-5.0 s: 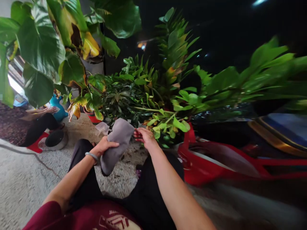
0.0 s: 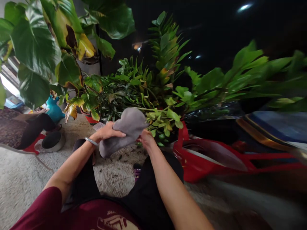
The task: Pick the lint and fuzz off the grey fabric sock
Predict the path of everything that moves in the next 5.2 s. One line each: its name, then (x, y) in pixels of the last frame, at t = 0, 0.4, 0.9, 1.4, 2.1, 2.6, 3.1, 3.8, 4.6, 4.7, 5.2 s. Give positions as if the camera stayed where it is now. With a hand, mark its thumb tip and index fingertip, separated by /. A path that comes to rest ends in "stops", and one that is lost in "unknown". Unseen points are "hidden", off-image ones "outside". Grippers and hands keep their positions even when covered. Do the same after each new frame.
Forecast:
grey fuzzy cloth (sock): (124, 132) (119, 139) (112, 128) (103, 119) (98, 130) (97, 110) (109, 137) (110, 135) (113, 142) (110, 126) (113, 142)
left hand: (125, 136)/(123, 132) (124, 141)/(121, 138) (116, 130)/(113, 128) (106, 117)/(103, 116) (99, 122)/(97, 123) (100, 113)/(96, 112) (113, 134)/(111, 133) (114, 131)/(111, 129) (116, 143)/(115, 139) (110, 126)/(110, 122) (116, 144)/(114, 141)
right hand: (134, 128)/(136, 131) (133, 128)/(136, 131) (132, 128)/(133, 129) (131, 129)/(132, 130) (130, 129)/(131, 130) (127, 126)/(128, 127) (123, 119)/(124, 122) (126, 126)/(128, 126) (125, 127)/(128, 126) (124, 127)/(127, 126) (137, 122)/(139, 121)

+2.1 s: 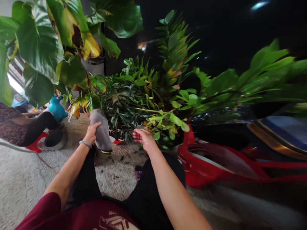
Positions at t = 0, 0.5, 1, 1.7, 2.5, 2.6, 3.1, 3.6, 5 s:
grey fuzzy cloth (sock): (101, 130) (101, 110) (112, 138) (113, 136) (117, 144) (114, 127) (116, 143) (127, 127) (127, 126)
left hand: (103, 122)/(100, 123) (104, 113)/(99, 112) (116, 135)/(114, 134) (117, 132)/(114, 130) (119, 145)/(118, 140) (114, 127)/(113, 123) (119, 145)/(117, 142) (132, 125)/(130, 123) (127, 128)/(127, 124)
right hand: (134, 130)/(135, 131) (131, 128)/(132, 129) (127, 120)/(128, 123) (129, 127)/(132, 127) (128, 128)/(132, 128) (128, 129)/(131, 127) (141, 124)/(143, 122) (141, 122)/(142, 125) (136, 125)/(138, 129)

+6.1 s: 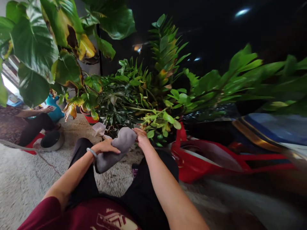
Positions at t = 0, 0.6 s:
grey fuzzy cloth (sock): (117, 149) (111, 134)
left hand: (120, 154)/(119, 149) (99, 125)/(106, 127)
right hand: (131, 127)/(133, 129) (106, 137)/(108, 136)

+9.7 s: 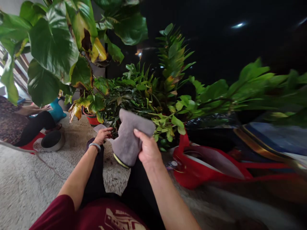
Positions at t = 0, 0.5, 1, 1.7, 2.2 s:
grey fuzzy cloth (sock): (131, 137) (126, 140) (123, 151) (128, 130) (123, 143)
right hand: (133, 130)/(135, 127) (126, 136)/(129, 133) (124, 138)/(127, 138) (127, 127)/(129, 123) (122, 133)/(123, 129)

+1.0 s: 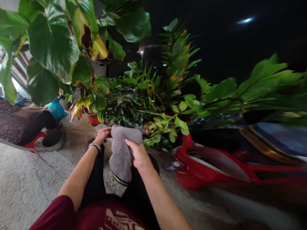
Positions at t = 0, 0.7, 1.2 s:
grey fuzzy cloth (sock): (124, 152) (130, 131) (124, 144)
right hand: (125, 139)/(129, 139) (128, 128)/(131, 124) (123, 134)/(124, 130)

